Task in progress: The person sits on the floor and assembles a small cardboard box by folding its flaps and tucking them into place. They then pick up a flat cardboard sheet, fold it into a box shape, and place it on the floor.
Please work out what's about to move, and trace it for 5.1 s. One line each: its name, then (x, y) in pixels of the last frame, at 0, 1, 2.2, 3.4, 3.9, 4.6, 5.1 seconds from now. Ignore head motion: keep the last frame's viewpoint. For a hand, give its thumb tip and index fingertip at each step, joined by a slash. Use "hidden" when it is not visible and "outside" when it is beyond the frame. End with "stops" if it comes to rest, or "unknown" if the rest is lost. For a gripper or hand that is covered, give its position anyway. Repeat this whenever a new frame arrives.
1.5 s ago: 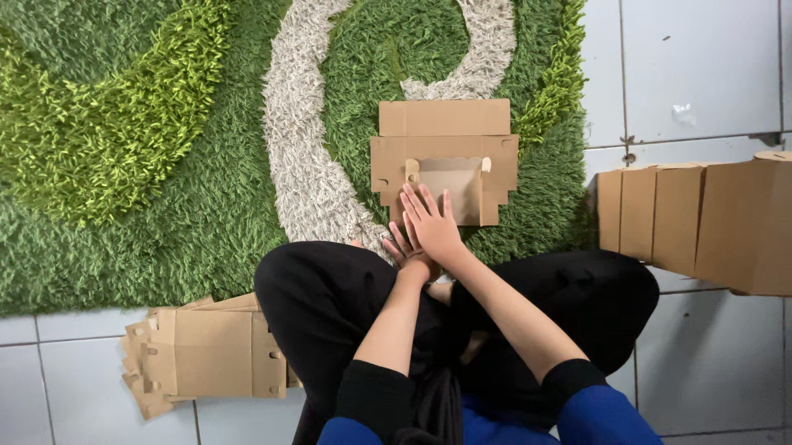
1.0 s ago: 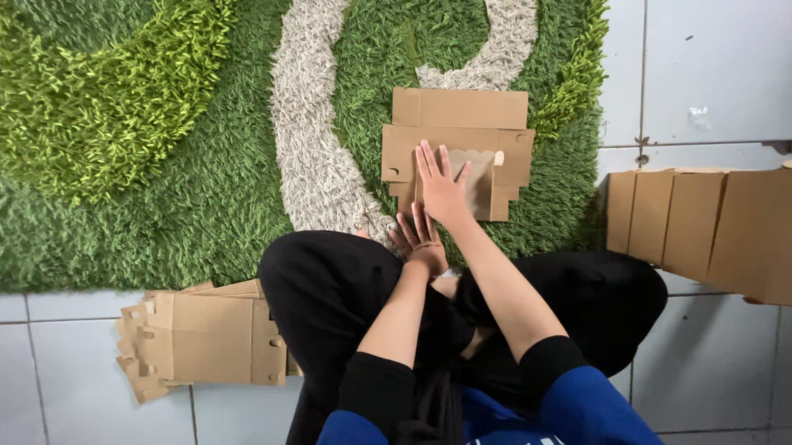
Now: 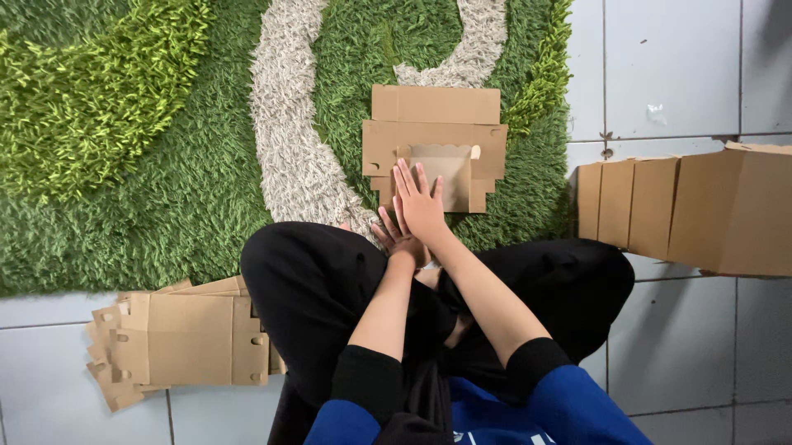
left hand: (425, 236)/(412, 210) (423, 235)/(408, 207) (422, 196)/(423, 172) (399, 179)/(385, 160) (419, 182)/(385, 157) (429, 183)/(416, 156) (425, 186)/(417, 159)
right hand: (400, 197)/(394, 168) (410, 202)/(399, 173) (474, 188)/(465, 149) (464, 188)/(449, 161) (466, 189)/(450, 163) (455, 191)/(446, 166) (434, 192)/(417, 159)

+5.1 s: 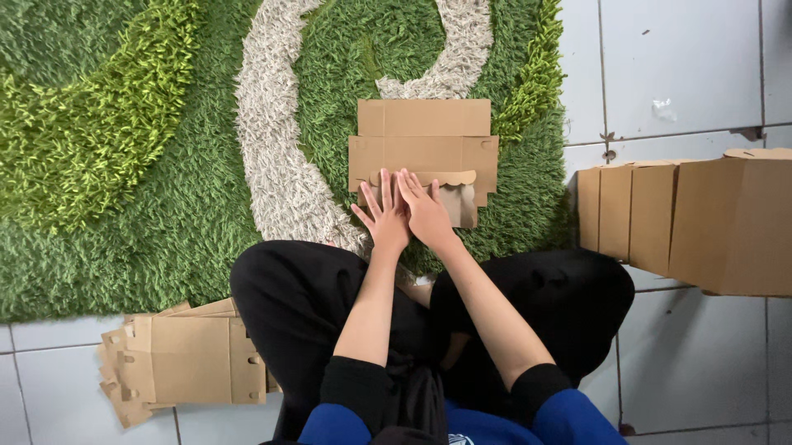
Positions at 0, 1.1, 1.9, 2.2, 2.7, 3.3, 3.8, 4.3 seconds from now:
brown cardboard box blank: (423, 161) (421, 164) (419, 159) (418, 160) (418, 161) (417, 161) (419, 166) (426, 198)
left hand: (409, 201)/(398, 176) (428, 248)/(395, 210) (421, 247)/(397, 218) (420, 250)/(391, 208) (423, 249)/(392, 209) (423, 246)/(392, 207) (425, 243)/(391, 207) (318, 231)/(323, 212)
right hand: (418, 208)/(398, 175) (452, 221)/(450, 178) (383, 205)/(376, 176) (420, 213)/(400, 177) (430, 199)/(444, 171) (457, 221)/(445, 175) (459, 225)/(475, 204) (459, 258)/(453, 246)

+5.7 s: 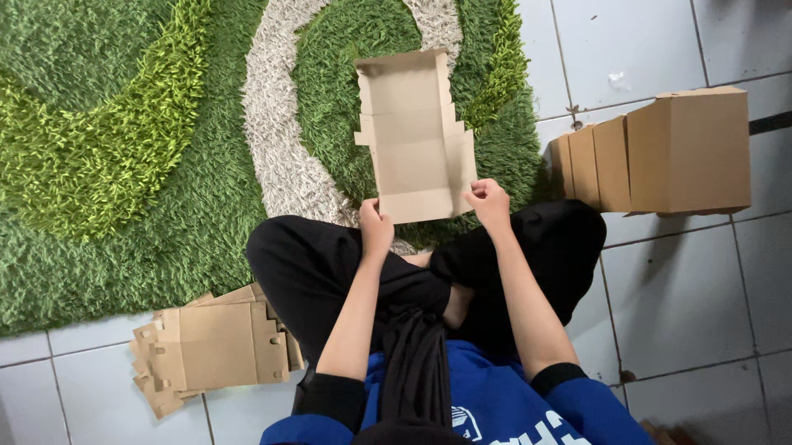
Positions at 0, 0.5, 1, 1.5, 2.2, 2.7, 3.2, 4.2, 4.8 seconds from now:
left hand: (381, 219)/(378, 202) (407, 237)/(403, 200) (419, 237)/(435, 205) (421, 229)/(437, 203) (420, 242)/(426, 212) (423, 246)/(418, 220) (422, 248)/(418, 223) (419, 246)/(415, 213) (402, 215)/(400, 199)
right hand: (464, 195)/(472, 187) (448, 218)/(437, 198) (466, 213)/(452, 187) (460, 212)/(451, 188) (443, 214)/(437, 201) (396, 218)/(392, 199) (397, 215)/(384, 186) (425, 240)/(401, 224) (473, 196)/(483, 180)

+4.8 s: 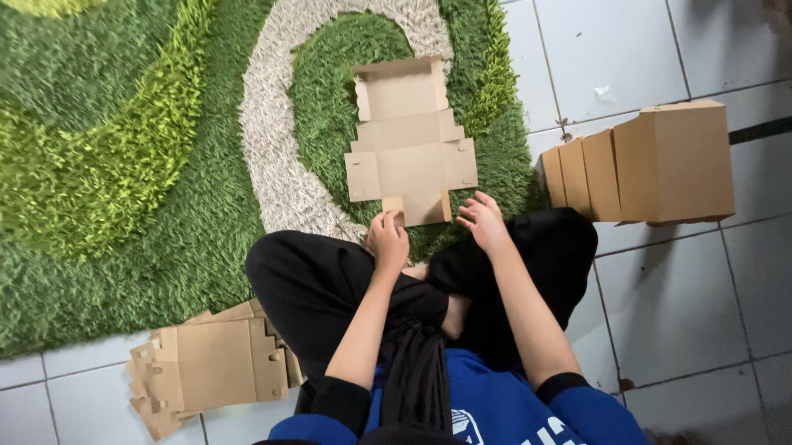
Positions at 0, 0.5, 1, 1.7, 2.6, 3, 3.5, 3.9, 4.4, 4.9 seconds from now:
left hand: (399, 229)/(397, 214) (387, 214)/(384, 205) (396, 220)/(388, 207) (410, 236)/(405, 206) (416, 242)/(419, 206) (428, 249)/(418, 207) (433, 253)/(417, 201) (434, 250)/(416, 199) (430, 248)/(418, 204) (427, 244)/(419, 204)
right hand: (468, 209)/(478, 193) (472, 185)/(479, 185) (466, 196)/(480, 181) (445, 228)/(427, 197) (441, 222)/(426, 182) (434, 198)/(422, 162) (431, 174)/(418, 139) (432, 179)/(419, 142) (437, 210)/(428, 179) (436, 205)/(428, 171)

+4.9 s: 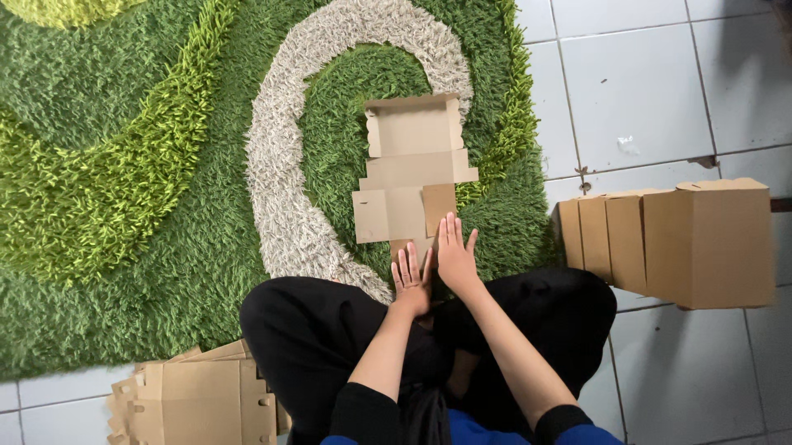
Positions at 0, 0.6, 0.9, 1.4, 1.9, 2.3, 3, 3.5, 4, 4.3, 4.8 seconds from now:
left hand: (436, 294)/(430, 252) (446, 307)/(431, 251) (445, 306)/(431, 252) (448, 301)/(430, 252) (444, 304)/(431, 251) (448, 307)/(432, 251) (439, 292)/(431, 254) (432, 302)/(432, 262) (380, 255)/(359, 247) (393, 262)/(389, 238) (433, 292)/(411, 249)
right hand: (449, 257)/(443, 221) (448, 221)/(442, 186) (452, 233)/(444, 199) (452, 269)/(446, 234) (452, 246)/(446, 212) (451, 219)/(444, 188) (439, 257)/(439, 232) (441, 288)/(441, 258) (447, 304)/(442, 266) (448, 306)/(442, 267) (449, 299)/(442, 264)

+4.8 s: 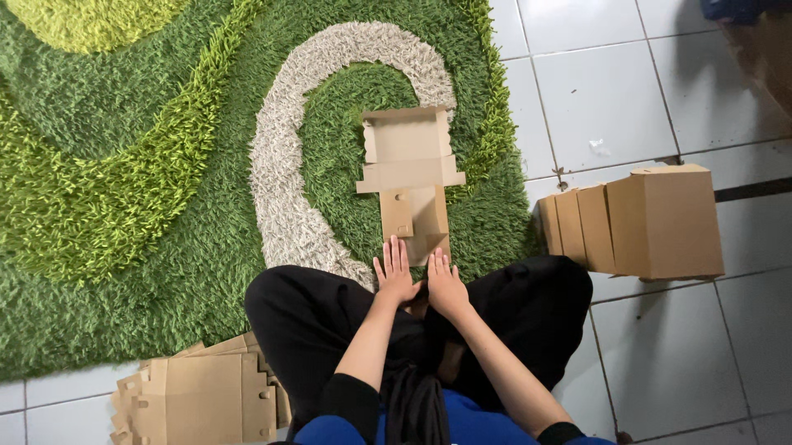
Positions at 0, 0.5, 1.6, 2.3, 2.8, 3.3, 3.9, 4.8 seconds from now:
left hand: (425, 282)/(403, 243) (411, 270)/(406, 245) (428, 292)/(405, 249) (427, 292)/(400, 247) (429, 294)/(408, 251) (425, 281)/(411, 249) (428, 288)/(412, 249) (428, 291)/(401, 245)
right hand: (439, 288)/(432, 256) (424, 277)/(410, 248) (393, 234)/(378, 207) (392, 224)/(376, 193) (391, 237)/(378, 211) (392, 254)/(380, 231) (392, 257)/(381, 232) (396, 224)/(376, 190)

